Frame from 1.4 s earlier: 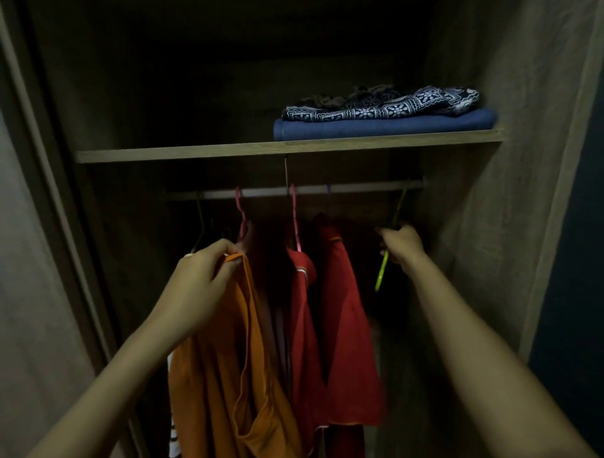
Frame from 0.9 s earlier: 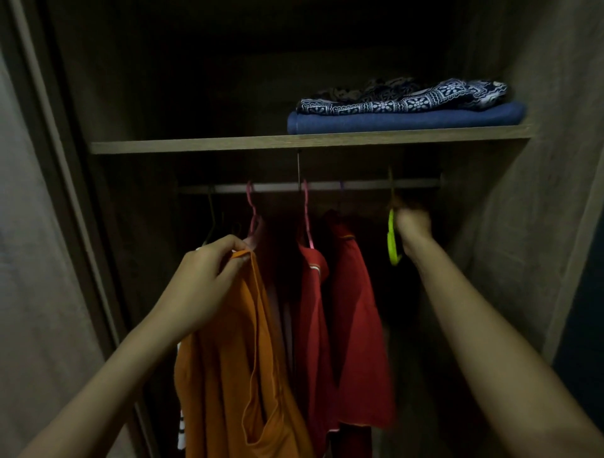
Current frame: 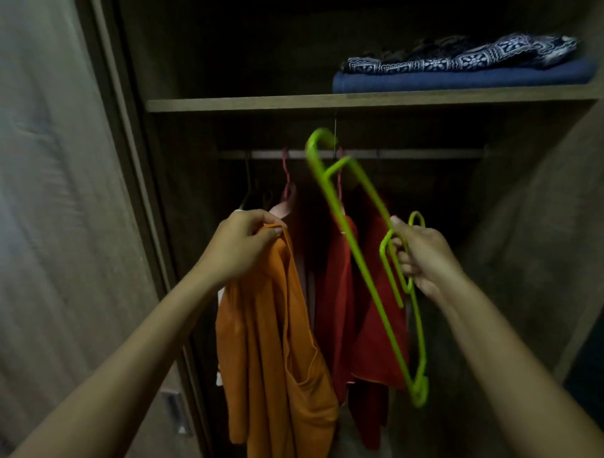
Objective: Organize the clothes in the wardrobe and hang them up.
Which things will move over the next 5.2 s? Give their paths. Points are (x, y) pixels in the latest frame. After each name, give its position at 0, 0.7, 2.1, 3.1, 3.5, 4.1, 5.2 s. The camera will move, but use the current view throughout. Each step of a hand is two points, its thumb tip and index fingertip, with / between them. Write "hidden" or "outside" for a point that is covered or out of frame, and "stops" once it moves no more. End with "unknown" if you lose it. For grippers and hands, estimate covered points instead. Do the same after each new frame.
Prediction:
orange shirt: (274, 345) (273, 358) (354, 363) (478, 394) (482, 370) (418, 308) (416, 327)
lime green plastic hanger: (382, 260) (321, 242) (364, 249) (518, 257) (476, 227) (433, 179) (425, 213)
plain red shirt: (379, 312) (379, 312) (379, 312) (411, 303) (413, 304) (356, 301) (362, 301)
red polo with white trim: (335, 307) (335, 307) (335, 307) (335, 307) (335, 307) (337, 275) (315, 299)
left hand: (278, 224)/(288, 224) (281, 238)/(292, 238) (272, 276)/(279, 289) (423, 269)/(443, 236) (420, 253)/(423, 235) (356, 242)/(350, 210) (338, 348)/(340, 338)
right hand: (393, 219)/(391, 232) (394, 225)/(369, 238) (363, 201)/(362, 218) (498, 325)/(492, 287) (474, 277)/(461, 255) (427, 210)/(416, 204) (416, 396)/(412, 401)

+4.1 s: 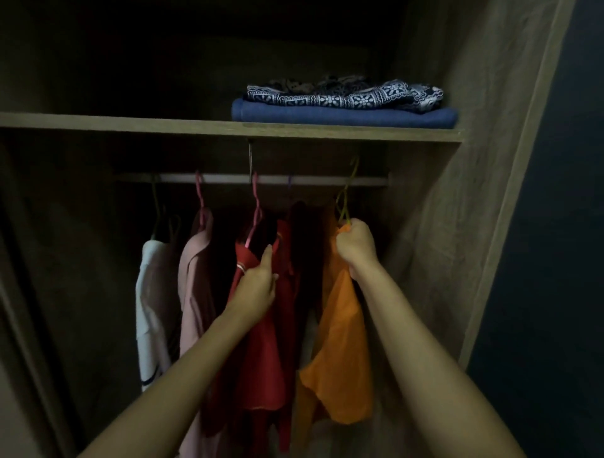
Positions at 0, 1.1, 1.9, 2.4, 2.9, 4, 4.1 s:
orange shirt: (338, 335) (334, 358) (327, 354) (284, 363) stops
lime green plastic hanger: (344, 206) (340, 240) stops
wooden sliding wardrobe door: (14, 415) (14, 415) (14, 415) (14, 415) outside (16, 323) (48, 321)
plain red shirt: (276, 335) (282, 336) (267, 341) (199, 372) stops
red polo with white trim: (241, 316) (228, 338) (220, 339) (207, 341) (207, 341) hidden hidden
left hand: (274, 272)/(267, 238) (258, 390)/(262, 378) (250, 429)/(243, 432) outside/(118, 449) outside (88, 371)/(60, 309) (118, 377)/(90, 312)
right hand: (341, 236)/(332, 230) (339, 430)/(336, 436) outside outside outside/(37, 453) outside/(174, 422) outside/(197, 421)

